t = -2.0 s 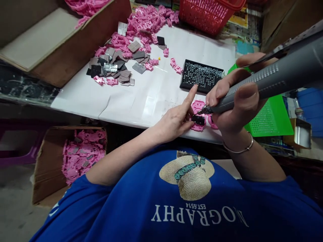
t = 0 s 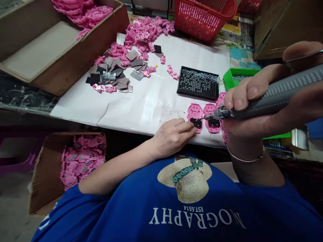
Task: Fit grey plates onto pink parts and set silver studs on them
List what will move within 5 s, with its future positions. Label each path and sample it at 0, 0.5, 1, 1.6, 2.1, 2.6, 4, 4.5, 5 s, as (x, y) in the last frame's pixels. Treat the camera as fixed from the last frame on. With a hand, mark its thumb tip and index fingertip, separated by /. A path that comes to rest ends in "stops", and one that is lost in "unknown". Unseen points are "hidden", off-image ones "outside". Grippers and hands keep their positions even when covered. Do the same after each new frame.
pink shell with black plate: (195, 117) (193, 116) (193, 116) (195, 118) (191, 115) (172, 110) (147, 105) (137, 107) (137, 107)
pink shell with black plate: (212, 119) (212, 119) (212, 119) (212, 119) (212, 119) (212, 119) (172, 117) (163, 108) (160, 112)
pink shell with grey plate: (222, 100) (222, 100) (222, 100) (222, 100) (222, 100) (222, 100) (192, 117) (176, 114) (176, 114)
pink shell with grey plate: hidden hidden hidden hidden (232, 115) (232, 115) (232, 115) (200, 118) (190, 115)
pink shell with grey plate: hidden hidden hidden hidden (250, 127) (250, 127) (250, 127) (227, 120) (212, 121)
pink shell with grey plate: hidden hidden hidden hidden (236, 138) (236, 138) (236, 138) (236, 138) (231, 124)
left hand: (195, 135)/(197, 130) (192, 134)/(198, 126) (193, 133)/(198, 126) (194, 132)/(197, 126) (189, 130)/(189, 125) (172, 125)/(174, 121) (173, 131)/(176, 112) (178, 126)/(181, 115) (167, 128)/(169, 107)
right hand: (317, 69)/(300, 58) (235, 95)/(230, 73) (225, 91)/(218, 82) (230, 88)/(223, 74) outside unknown

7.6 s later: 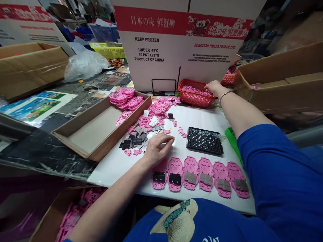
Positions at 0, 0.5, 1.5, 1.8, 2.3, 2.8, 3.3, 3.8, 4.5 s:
left hand: (173, 140)/(175, 141) (174, 140)/(175, 141) (173, 171)/(173, 168) (161, 163)/(162, 162) (163, 173)/(162, 165) (167, 179)/(164, 171) (167, 179)/(164, 170) (162, 178)/(162, 171) (185, 190)/(184, 179)
right hand: (200, 83)/(201, 84) (202, 73)/(201, 76) (161, 160)/(155, 164) (165, 155)/(160, 154) (157, 153)/(161, 155) (157, 153)/(161, 154) (156, 146)/(162, 147) (168, 152)/(169, 151) (168, 160)/(174, 158)

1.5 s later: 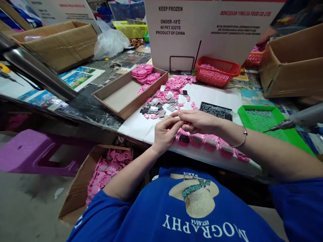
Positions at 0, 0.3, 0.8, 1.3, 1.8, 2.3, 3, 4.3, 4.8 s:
pink shell with grey plate: (197, 140) (197, 140) (197, 140) (197, 140) (197, 140) (197, 140) (197, 140) (197, 140) (199, 133)
left hand: (185, 122)/(184, 122) (175, 117)/(175, 120) (175, 128)/(174, 124) (177, 137)/(175, 132) (177, 137)/(175, 131) (173, 133)/(173, 129) (191, 146)/(192, 139) (190, 146)/(191, 140) (202, 149)/(203, 141)
right hand: (175, 113)/(169, 119) (178, 113)/(174, 113) (170, 115)/(174, 118) (170, 120)/(173, 121) (169, 113)/(174, 114) (181, 115)/(181, 116) (179, 123)/(185, 124) (184, 115)/(186, 119) (199, 119)/(195, 121)

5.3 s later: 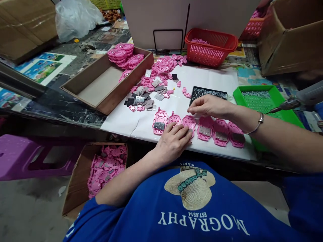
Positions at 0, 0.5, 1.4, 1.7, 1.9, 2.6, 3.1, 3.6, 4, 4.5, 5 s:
left hand: (191, 142)/(193, 133) (190, 142)/(193, 134) (189, 141)/(192, 134) (189, 141)/(192, 134) (189, 141)/(192, 134) (206, 140)/(209, 132) (202, 142)/(207, 135) (201, 141)/(206, 135) (204, 141)/(207, 135) (217, 147)/(221, 141) (218, 148)/(220, 142)
right hand: (187, 111)/(190, 115) (187, 114)/(188, 117) (183, 114)/(187, 115) (181, 115)/(185, 115) (182, 110)/(186, 113) (205, 108)/(211, 112) (202, 113)/(201, 116) (197, 114)/(198, 116) (220, 118)/(219, 120) (222, 125)/(221, 126) (222, 122)/(222, 124)

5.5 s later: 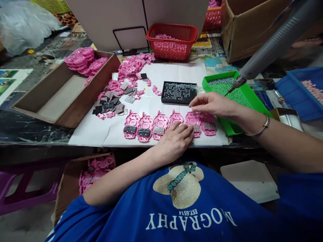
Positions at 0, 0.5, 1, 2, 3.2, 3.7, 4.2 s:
left hand: (192, 141)/(194, 135) (192, 141)/(193, 135) (191, 141)/(193, 135) (193, 140)/(193, 136) (210, 140)/(213, 128) stops

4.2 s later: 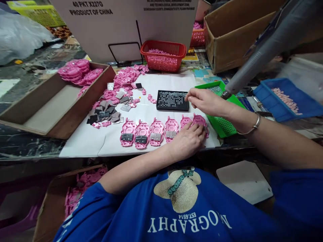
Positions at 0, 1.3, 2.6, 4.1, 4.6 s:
handful of small pink plastic pieces: (152, 99) hidden hidden (149, 92) (163, 116)
left hand: (205, 143)/(207, 132) (125, 99)/(126, 96) (143, 104)/(144, 105) (141, 99)/(144, 99) (159, 107)/(158, 110)

